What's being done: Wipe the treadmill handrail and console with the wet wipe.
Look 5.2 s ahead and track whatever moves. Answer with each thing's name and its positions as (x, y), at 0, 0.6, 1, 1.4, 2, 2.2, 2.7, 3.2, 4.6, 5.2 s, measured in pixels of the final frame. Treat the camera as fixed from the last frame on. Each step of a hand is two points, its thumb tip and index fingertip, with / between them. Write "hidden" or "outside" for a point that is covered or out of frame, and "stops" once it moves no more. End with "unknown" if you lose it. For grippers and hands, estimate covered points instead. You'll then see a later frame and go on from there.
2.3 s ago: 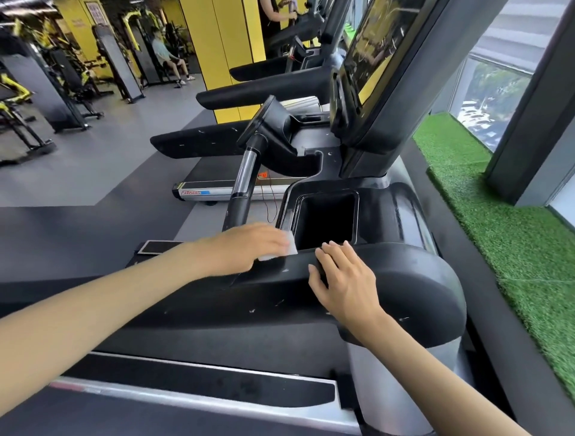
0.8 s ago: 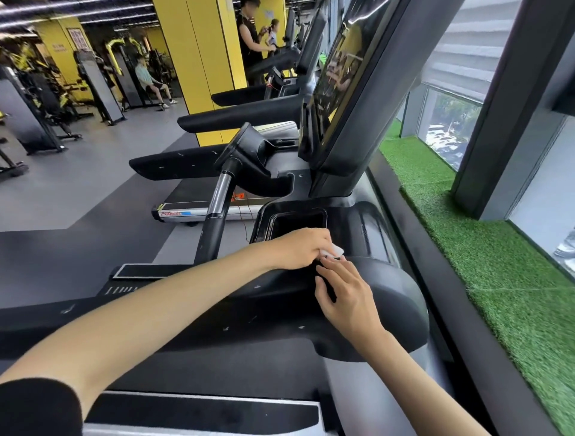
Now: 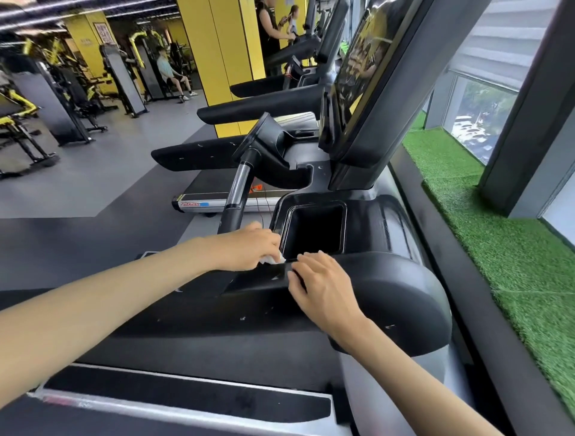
white wet wipe: (272, 258) (274, 214) (288, 206) (325, 190) (354, 209) (288, 223) (228, 278) (244, 271) (231, 269) (243, 270)
left hand: (260, 253)/(277, 264) (255, 224)/(275, 214) (275, 219)/(289, 217) (309, 203)/(323, 203) (346, 203)/(355, 198) (287, 218)/(289, 214) (222, 295)/(235, 276) (227, 298)/(247, 271) (227, 293)/(235, 269) (232, 307)/(243, 271)
right hand: (297, 267)/(299, 273) (297, 273)/(298, 280) (331, 269)/(329, 266) (345, 278)/(346, 260) (347, 266)/(346, 266) (303, 277)/(302, 271) (283, 288)/(280, 269) (291, 289)/(284, 267) (313, 298)/(311, 270) (315, 301)/(313, 269)

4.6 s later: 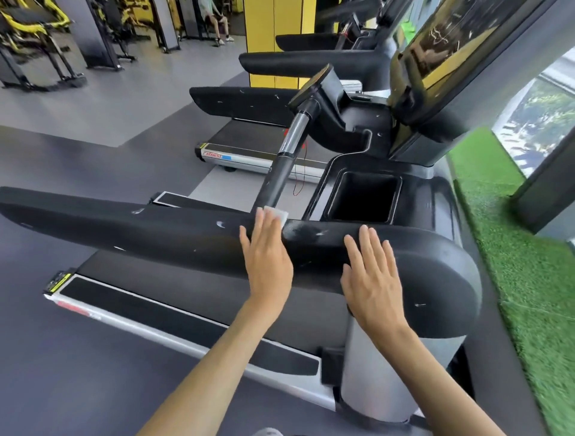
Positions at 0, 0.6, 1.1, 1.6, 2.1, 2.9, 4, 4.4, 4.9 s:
white wet wipe: (276, 217) (289, 220) (334, 229) (292, 219) (352, 229) (343, 221) (383, 242) (415, 244) (406, 232)
left hand: (268, 239)/(281, 218) (271, 253)/(289, 221) (321, 255)/(338, 231) (287, 247)/(304, 219) (334, 255)/(351, 231) (335, 240)/(348, 220) (400, 267)/(382, 231) (416, 258)/(411, 238) (411, 247)/(400, 228)
right hand: (355, 262)/(356, 235) (354, 266)/(359, 235) (354, 270)/(360, 236) (354, 271)/(359, 236) (416, 270)/(416, 240) (421, 288)/(421, 250) (424, 288)/(418, 250) (444, 304)/(441, 264) (460, 320)/(445, 280)

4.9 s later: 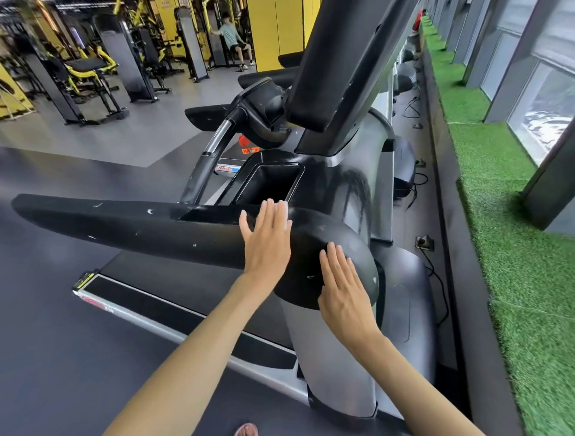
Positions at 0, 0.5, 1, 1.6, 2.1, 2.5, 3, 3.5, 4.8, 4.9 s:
white wet wipe: (285, 209) (324, 225) (300, 209) (306, 210) (338, 233) (348, 241) (351, 230) (348, 232) (358, 233) (373, 257)
left hand: (285, 221)/(284, 207) (317, 242)/(319, 224) (301, 217)/(305, 209) (306, 218)/(307, 207) (331, 247)/(332, 227) (341, 250)/(345, 233) (352, 246)/(350, 232) (346, 242)/(346, 227) (359, 244)/(357, 226) (369, 265)/(371, 246)
right hand: (334, 286)/(328, 253) (339, 288)/(334, 256) (343, 288)/(335, 255) (343, 295)/(335, 256) (345, 299)/(341, 265) (350, 318)/(348, 276) (344, 333)/(349, 284) (346, 335)/(352, 288) (342, 346)/(354, 303) (344, 343)/(355, 298)

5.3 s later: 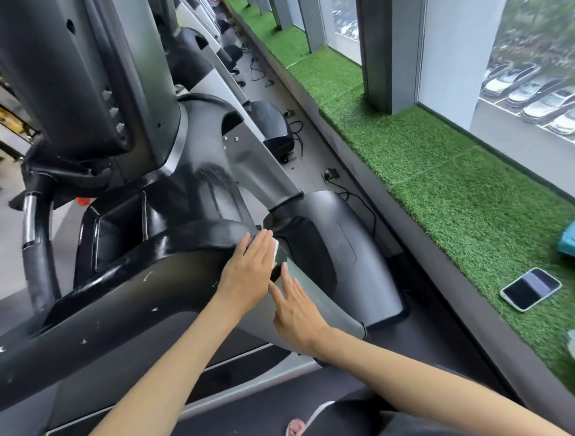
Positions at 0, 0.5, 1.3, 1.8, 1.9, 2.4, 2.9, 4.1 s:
white wet wipe: (273, 249) (272, 241) (277, 246) (281, 248) (294, 266) (262, 251) (240, 227) (175, 282)
left hand: (265, 258)/(263, 236) (271, 254)/(267, 232) (274, 259)/(267, 238) (273, 264)/(269, 238) (274, 286)/(278, 261) (250, 254)/(253, 235) (242, 244)/(236, 225) (162, 280)/(178, 275)
right hand: (283, 308)/(266, 270) (283, 314)/(269, 289) (284, 325)/(279, 313) (287, 325)/(277, 305) (286, 326)/(273, 304) (283, 323)/(280, 314) (266, 325)/(257, 315) (202, 351)/(186, 322)

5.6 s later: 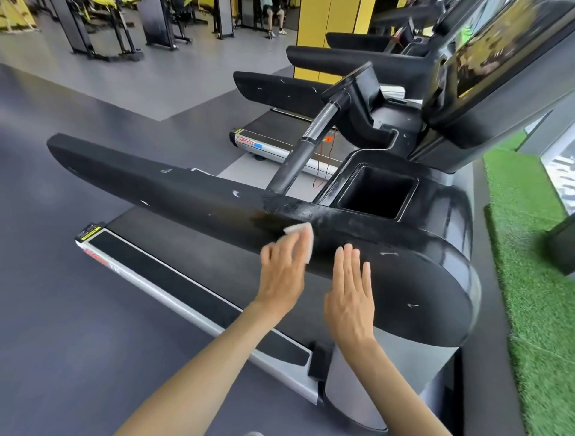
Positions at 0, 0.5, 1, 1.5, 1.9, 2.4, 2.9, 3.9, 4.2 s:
white wet wipe: (301, 237) (291, 234) (290, 227) (326, 237) (312, 228) (368, 250) (381, 248) (385, 261) (357, 255)
left hand: (294, 257)/(303, 233) (296, 235)/(305, 245) (292, 256)/(296, 223) (335, 268)/(334, 237) (327, 256)/(313, 223) (370, 285)/(377, 251) (384, 284)/(392, 249) (379, 293)/(389, 261) (356, 288)/(362, 256)
right hand: (348, 290)/(348, 250) (343, 289)/(345, 250) (343, 289)/(345, 250) (377, 316)/(385, 269) (382, 313)/(385, 273) (400, 323)/(411, 277) (405, 320)/(412, 278) (409, 331)/(417, 290) (379, 327)/(382, 284)

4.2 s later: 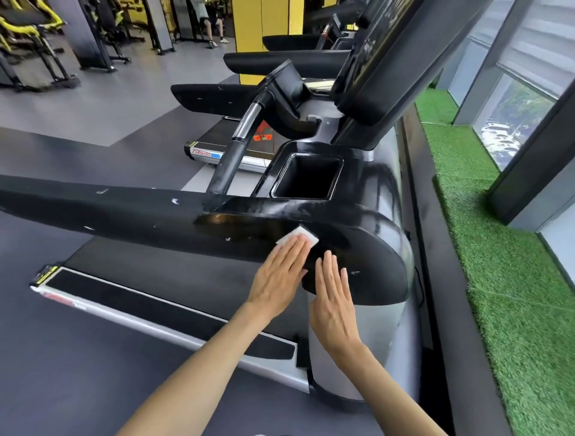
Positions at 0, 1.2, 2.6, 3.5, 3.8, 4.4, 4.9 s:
white wet wipe: (299, 237) (203, 245) (253, 256) (249, 251) (272, 247) (266, 253) (301, 255)
left hand: (304, 268)/(302, 237) (221, 232)/(197, 240) (213, 246)/(235, 239) (224, 234)/(229, 229) (235, 235)/(262, 245) (229, 236)/(262, 233) (253, 239)/(294, 257)
right hand: (327, 298)/(325, 259) (289, 297)/(282, 261) (296, 301)/(281, 264) (330, 302)/(323, 266) (328, 305)/(320, 265) (334, 302)/(329, 264) (338, 302)/(336, 264)

